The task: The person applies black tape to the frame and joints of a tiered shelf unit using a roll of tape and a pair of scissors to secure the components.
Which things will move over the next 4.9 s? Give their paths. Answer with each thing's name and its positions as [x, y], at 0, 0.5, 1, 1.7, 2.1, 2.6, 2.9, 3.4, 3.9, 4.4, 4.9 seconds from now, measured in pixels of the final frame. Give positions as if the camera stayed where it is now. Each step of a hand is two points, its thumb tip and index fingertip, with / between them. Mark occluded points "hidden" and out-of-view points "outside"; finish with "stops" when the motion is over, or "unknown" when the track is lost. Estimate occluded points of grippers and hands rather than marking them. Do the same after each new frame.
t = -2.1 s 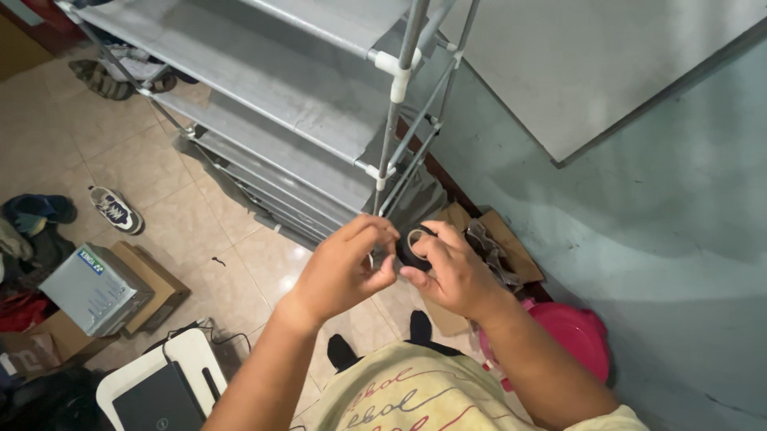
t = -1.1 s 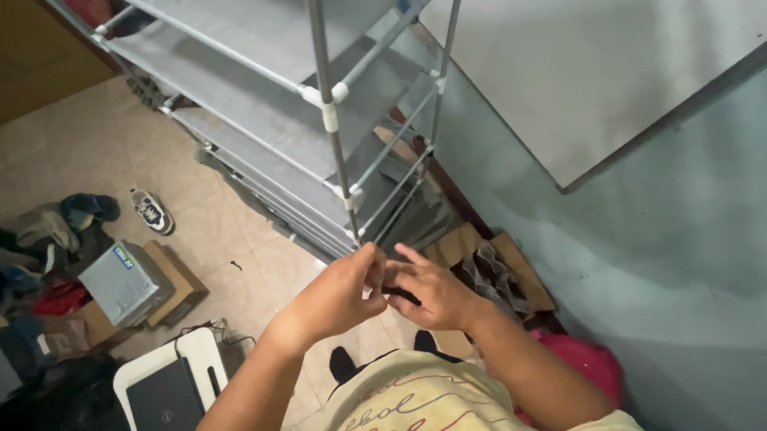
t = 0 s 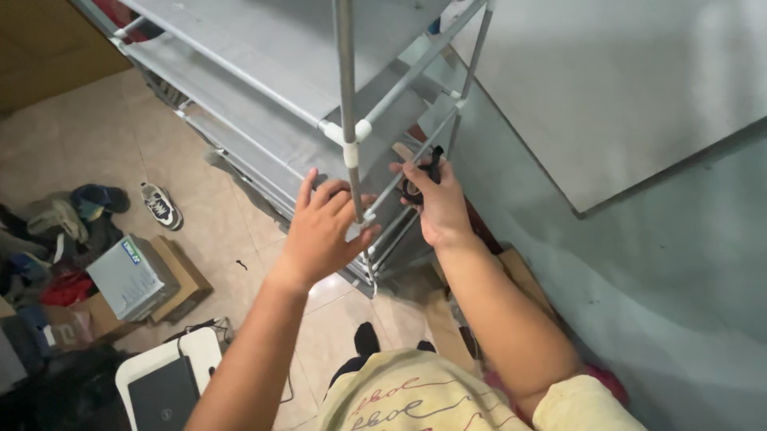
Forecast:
black tape roll: [421, 177] [427, 161] [426, 153] [430, 150] [431, 147] [426, 215] [414, 223] [395, 234] [397, 232] [401, 226] [416, 157]
left hand: [375, 230]/[373, 196] [378, 204]/[372, 186] [375, 197]/[381, 160] [369, 219]/[384, 188] [395, 167]/[389, 166] [395, 176]/[388, 189] [389, 179]/[388, 196] [365, 185]/[396, 195] [390, 175]/[399, 192] [388, 175]/[385, 195] [327, 182]/[393, 203]
right hand: [409, 165]/[414, 158] [409, 157]/[421, 153] [407, 154]/[420, 147] [409, 155]/[420, 147] [410, 151]/[422, 141] [412, 214]/[412, 211] [405, 225]/[400, 225] [391, 231]/[381, 236] [361, 235]/[400, 212] [366, 232]/[403, 204] [397, 188]/[403, 146]

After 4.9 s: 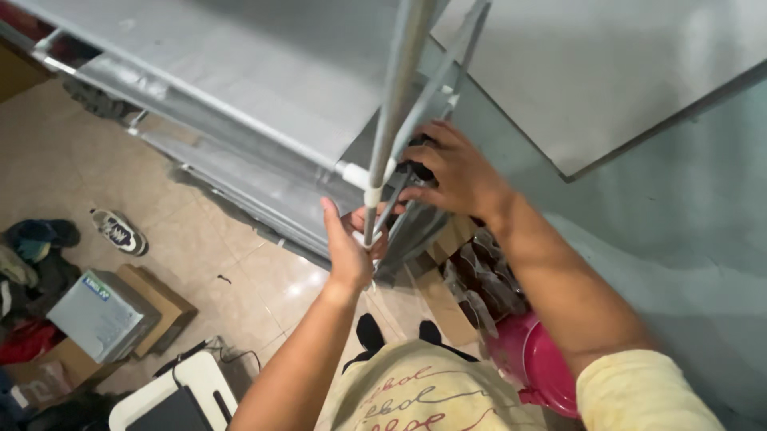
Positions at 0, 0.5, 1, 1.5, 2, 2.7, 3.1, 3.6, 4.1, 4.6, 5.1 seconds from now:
black tape roll: [419, 162] [418, 160] [421, 175] [396, 245] [399, 244] [404, 242] [415, 234] [390, 232] [386, 233] [382, 233] [378, 233]
left hand: [329, 197]/[399, 211] [329, 223]/[375, 211] [327, 201]/[380, 224] [328, 212]/[378, 207] [383, 200]/[410, 211] [385, 191]/[385, 216] [390, 190]/[394, 211] [389, 190]/[392, 216] [387, 196]/[400, 211] [383, 196]/[404, 207] [318, 210]/[402, 206]
right hand: [403, 195]/[404, 152] [399, 195]/[403, 153] [399, 199]/[415, 148] [396, 241]/[384, 253] [386, 237]/[377, 251] [368, 254]/[406, 221] [379, 252]/[399, 225] [391, 233]/[383, 241] [379, 229]/[377, 243] [378, 233]/[375, 245] [377, 229]/[375, 238]

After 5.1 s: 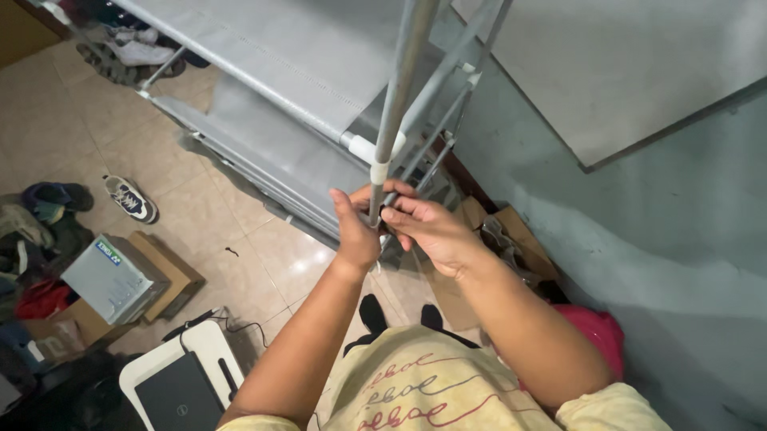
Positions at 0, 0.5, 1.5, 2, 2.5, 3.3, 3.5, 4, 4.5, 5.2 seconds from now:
left hand: [325, 193]/[411, 190] [326, 191]/[396, 208] [324, 188]/[393, 205] [330, 187]/[393, 209] [327, 187]/[390, 205] [335, 186]/[391, 208] [358, 181]/[392, 204] [369, 208]/[369, 210] [364, 198]/[370, 207] [374, 209]/[383, 202]
right hand: [385, 213]/[383, 222] [389, 221]/[380, 234] [384, 229]/[378, 234] [384, 223]/[377, 225] [397, 223]/[391, 225] [385, 219]/[380, 217] [386, 219]/[382, 208] [387, 211]/[380, 211] [385, 213]/[378, 212] [389, 213]/[381, 191]

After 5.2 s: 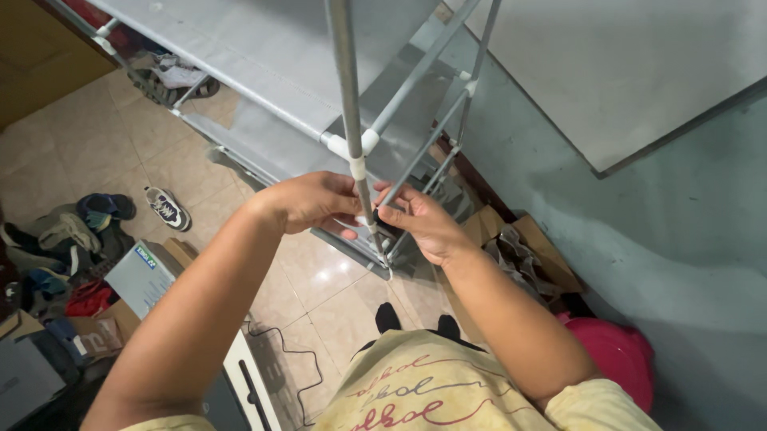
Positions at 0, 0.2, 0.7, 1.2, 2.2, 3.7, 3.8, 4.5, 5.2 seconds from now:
black tape roll: [382, 221] [383, 220] [384, 224] [391, 219] [350, 195] [383, 225] [378, 222] [384, 228] [391, 235]
left hand: [367, 208]/[377, 202] [362, 209]/[364, 207] [362, 213]/[361, 215] [365, 211]/[365, 224] [353, 187]/[367, 189] [373, 242]/[366, 221] [375, 242]/[364, 220] [382, 242]/[341, 213] [376, 244]/[357, 206]
right hand: [383, 212]/[376, 191] [378, 211]/[374, 186] [376, 219]/[409, 167] [386, 223]/[376, 208] [384, 225]/[382, 209] [392, 245]/[390, 224] [386, 245]/[385, 227] [351, 218]/[370, 214] [408, 251]/[398, 252]

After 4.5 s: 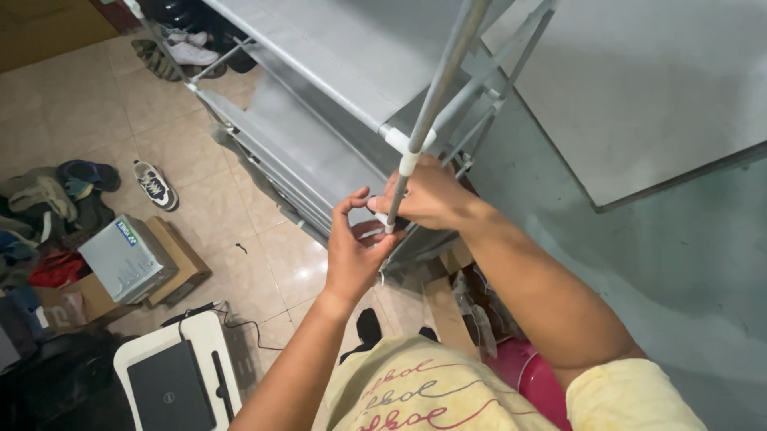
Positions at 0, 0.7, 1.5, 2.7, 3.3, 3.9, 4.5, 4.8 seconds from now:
black tape roll: [407, 221] [414, 228] [401, 219] [409, 230] [395, 214] [401, 201] [411, 238] [385, 218]
left hand: [402, 235]/[365, 201] [396, 236]/[383, 197] [402, 232]/[388, 213] [397, 236]/[394, 212] [398, 239]/[389, 218] [402, 236]/[379, 209] [398, 246]/[397, 217] [409, 252]/[398, 218]
right hand: [377, 207]/[394, 206] [429, 245]/[417, 246] [402, 188]/[408, 182] [445, 216]/[438, 197] [385, 203]/[404, 207] [407, 193]/[407, 206] [426, 249]/[420, 229] [407, 240]/[403, 226]

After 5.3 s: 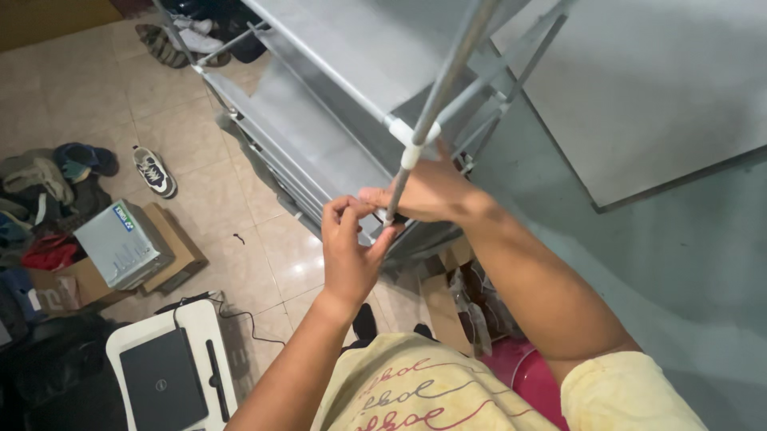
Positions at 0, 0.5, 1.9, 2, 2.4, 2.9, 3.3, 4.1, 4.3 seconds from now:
black tape roll: [383, 198] [387, 192] [395, 218] [395, 217] [397, 217] [395, 222] hidden hidden hidden
left hand: [395, 229]/[370, 208] [386, 226]/[366, 203] [406, 224]/[386, 218] [404, 226]/[388, 221] [410, 225]/[391, 220] [399, 228]/[384, 210] [319, 361]/[314, 354] outside outside
right hand: [374, 189]/[387, 192] [394, 209]/[396, 204] [395, 228]/[392, 228] [396, 227]/[390, 229] [402, 230]/[391, 224] [402, 237]/[394, 221] [359, 360]/[353, 350] outside outside

